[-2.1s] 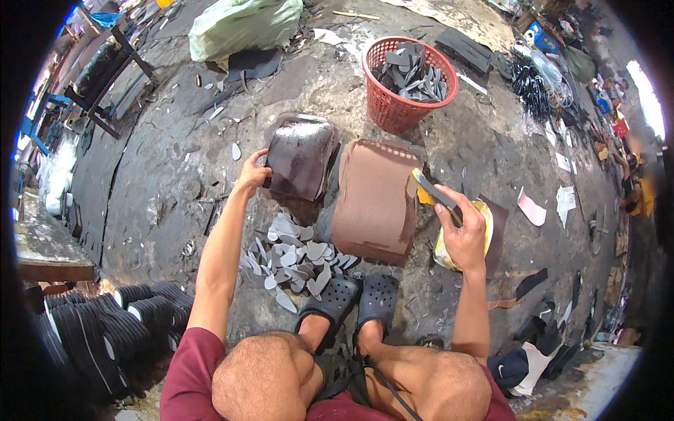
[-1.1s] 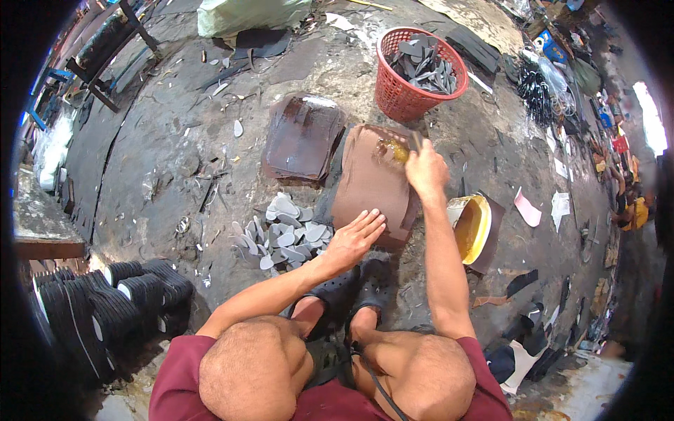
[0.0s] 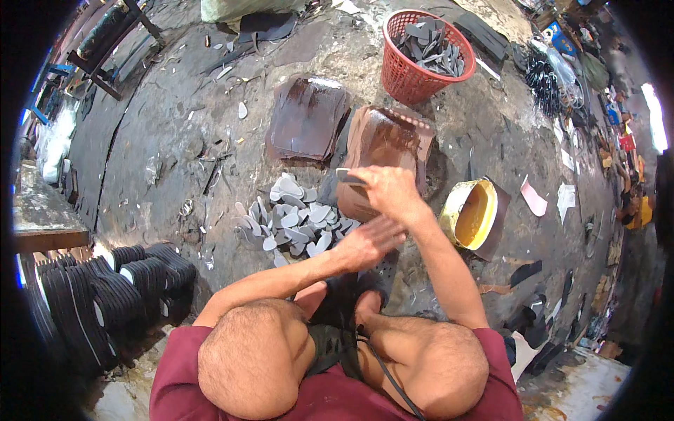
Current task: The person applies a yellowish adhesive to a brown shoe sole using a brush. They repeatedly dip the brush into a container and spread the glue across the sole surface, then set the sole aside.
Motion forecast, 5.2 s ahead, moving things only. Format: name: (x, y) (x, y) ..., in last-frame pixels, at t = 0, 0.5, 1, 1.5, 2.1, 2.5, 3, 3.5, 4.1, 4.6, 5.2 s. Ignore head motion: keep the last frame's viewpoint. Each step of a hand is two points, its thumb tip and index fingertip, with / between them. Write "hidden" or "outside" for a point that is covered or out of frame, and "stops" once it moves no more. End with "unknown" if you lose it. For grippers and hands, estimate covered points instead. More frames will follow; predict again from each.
flat dark glue brush: (353, 176) (429, 124) (379, 134) (433, 152) (398, 131) (386, 197) (378, 221) (462, 175) (388, 152) (442, 135) (355, 146)
brown sole sheet: (385, 156) (385, 156) (385, 156) (385, 156) (385, 156) (385, 156) (379, 153) (312, 119) stops
left hand: (382, 251)/(403, 236) (382, 228)/(402, 205) (373, 228)/(391, 208) (375, 217)/(391, 199) (377, 212)/(386, 188) (345, 172)/(346, 157) (346, 165)/(340, 140) (283, 136)/(276, 111) (365, 220)/(381, 203) (367, 223)/(384, 207) (370, 218)/(386, 198)
right hand: (366, 184)/(353, 173) (438, 139)/(434, 119) (402, 132)/(382, 130) (440, 168)/(434, 148) (406, 141)/(399, 127) (402, 211)/(388, 194) (400, 238)/(386, 220) (460, 190)/(466, 171) (390, 163)/(388, 143) (440, 142)/(450, 132) (365, 161)/(346, 147)

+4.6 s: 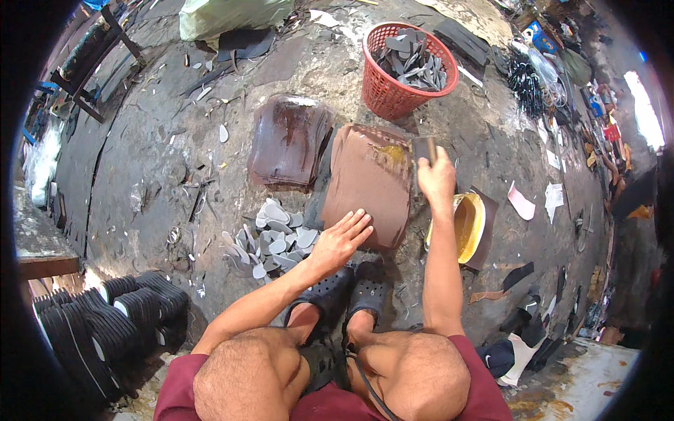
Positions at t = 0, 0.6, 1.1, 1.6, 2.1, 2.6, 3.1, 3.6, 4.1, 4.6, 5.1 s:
flat dark glue brush: (424, 151) (336, 170) (336, 199) (425, 137) (377, 152) (400, 151) (379, 175) (374, 237) (363, 195) (376, 250) (463, 222)
left hand: (353, 244)/(369, 227) (356, 239)/(370, 219) (372, 272)/(391, 255) (366, 238)/(378, 219) (361, 239)/(368, 223) (366, 234)/(374, 216) (335, 224)/(333, 206) (328, 227)/(326, 204) (324, 221)/(324, 204) (336, 216)/(330, 204) (354, 204)/(348, 187)
right hand: (423, 158)/(432, 147) (347, 184)/(327, 171) (353, 206)/(341, 195) (423, 155)/(418, 134) (397, 155)/(382, 148) (404, 182)/(402, 161) (395, 184)/(382, 172) (382, 251)/(368, 234) (371, 214)/(365, 199) (391, 262)/(387, 243) (460, 233)/(465, 220)

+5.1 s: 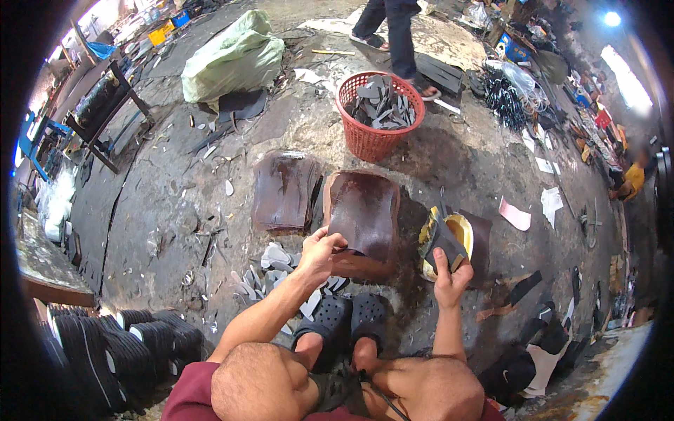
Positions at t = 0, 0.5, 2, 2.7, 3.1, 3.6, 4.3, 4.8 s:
flat dark glue brush: (442, 240) (451, 245) (473, 245) (427, 187) (382, 188) (308, 270) (321, 253) (353, 207)
brown sole sheet: (361, 214) (337, 184) (287, 192) stops
left hand: (344, 240)/(339, 226) (315, 190)/(309, 175) (336, 227)/(327, 209) (351, 277)/(363, 254) (352, 275)/(365, 254) (356, 279)/(365, 254) (371, 318)/(386, 304) (364, 275)/(378, 256)
right hand: (440, 251)/(444, 239) (448, 250)/(452, 243) (475, 248)/(484, 238) (433, 184)/(440, 165) (381, 196)/(392, 181) (323, 266)/(302, 266) (334, 260)/(324, 251) (373, 204)/(354, 200)

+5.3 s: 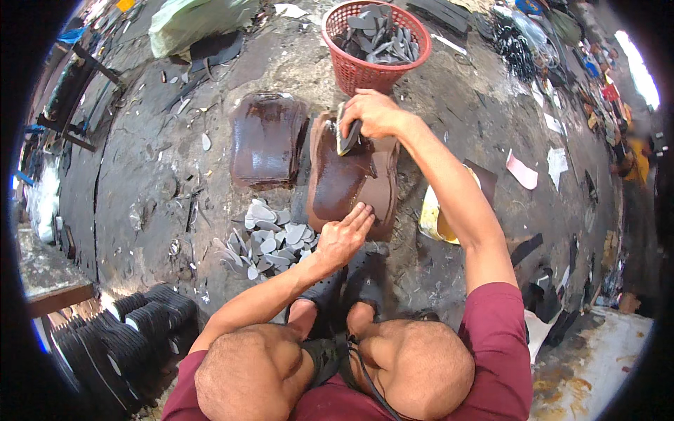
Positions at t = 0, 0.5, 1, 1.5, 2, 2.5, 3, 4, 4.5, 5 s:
flat dark glue brush: (348, 134) (387, 145) (357, 130) (351, 206) (352, 237) (454, 184) (438, 157) (356, 105) (355, 108) (299, 179)
brown sole sheet: (352, 175) (352, 175) (352, 175) (352, 175) (352, 175) (327, 145) (266, 141) stops
left hand: (356, 233)/(370, 215) (355, 227)/(369, 211) (356, 228)/(370, 211) (304, 218)/(307, 198) (309, 214)/(307, 199) (308, 159)/(286, 140) (258, 185)/(235, 178) (341, 232)/(355, 214) (346, 229)/(360, 205) (353, 229)/(365, 202)
right hand: (366, 125)/(345, 130) (404, 159)/(392, 142) (373, 137)/(356, 126) (370, 217)/(352, 204) (368, 250)/(351, 235) (449, 193)/(463, 168) (437, 165)/(447, 146) (357, 115)/(357, 103) (364, 121)/(355, 107) (325, 184)/(307, 174)

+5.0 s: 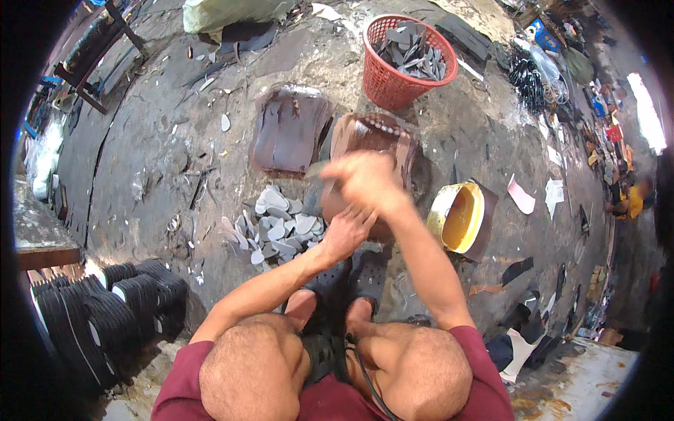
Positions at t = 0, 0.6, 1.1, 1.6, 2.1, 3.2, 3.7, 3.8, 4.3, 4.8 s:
flat dark glue brush: (321, 171) (319, 216) (378, 137) (417, 145) (386, 155) (370, 228) (463, 187) (472, 187) (474, 195) (476, 189)
brown sole sheet: (369, 168) (369, 168) (369, 168) (369, 168) (369, 168) (369, 168) (378, 173) (378, 172) (356, 124) (299, 126)
left hand: (363, 227)/(378, 203) (374, 281)/(392, 270) (361, 233)/(379, 219) (363, 231)/(378, 218) (356, 228)/(376, 215) (318, 208)/(322, 191) (347, 193)/(334, 179) (351, 189)/(330, 175) (325, 135)/(311, 114) (295, 167)/(275, 143)
right hand: (346, 179)/(329, 167) (331, 228)/(327, 210) (397, 142)/(378, 133) (429, 158)/(420, 141) (391, 156)/(385, 143) (372, 241)/(362, 225) (459, 201)/(466, 182) (465, 197)/(474, 181) (478, 197)/(478, 197) (476, 193)/(485, 186)

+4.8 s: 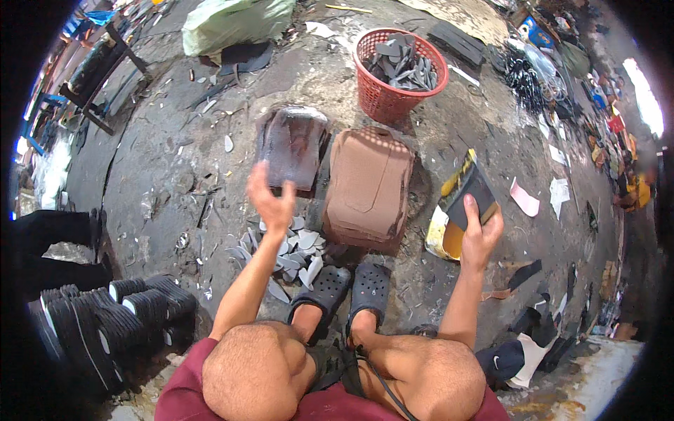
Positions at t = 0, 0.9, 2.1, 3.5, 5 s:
flat dark glue brush: (469, 195) (361, 151) (375, 148) (453, 197) (395, 150)
small brown sole sheet: (357, 176) (357, 176) (357, 176) (328, 146) (274, 149)
left hand: (291, 184)/(270, 162) (344, 244)/(356, 231) (349, 244)/(363, 231) (338, 132)/(332, 127) (351, 247)/(365, 230)
right hand: (469, 198)/(478, 191) (371, 163)/(363, 146) (383, 155)/(378, 141) (458, 205)/(466, 197) (394, 158)/(403, 149)

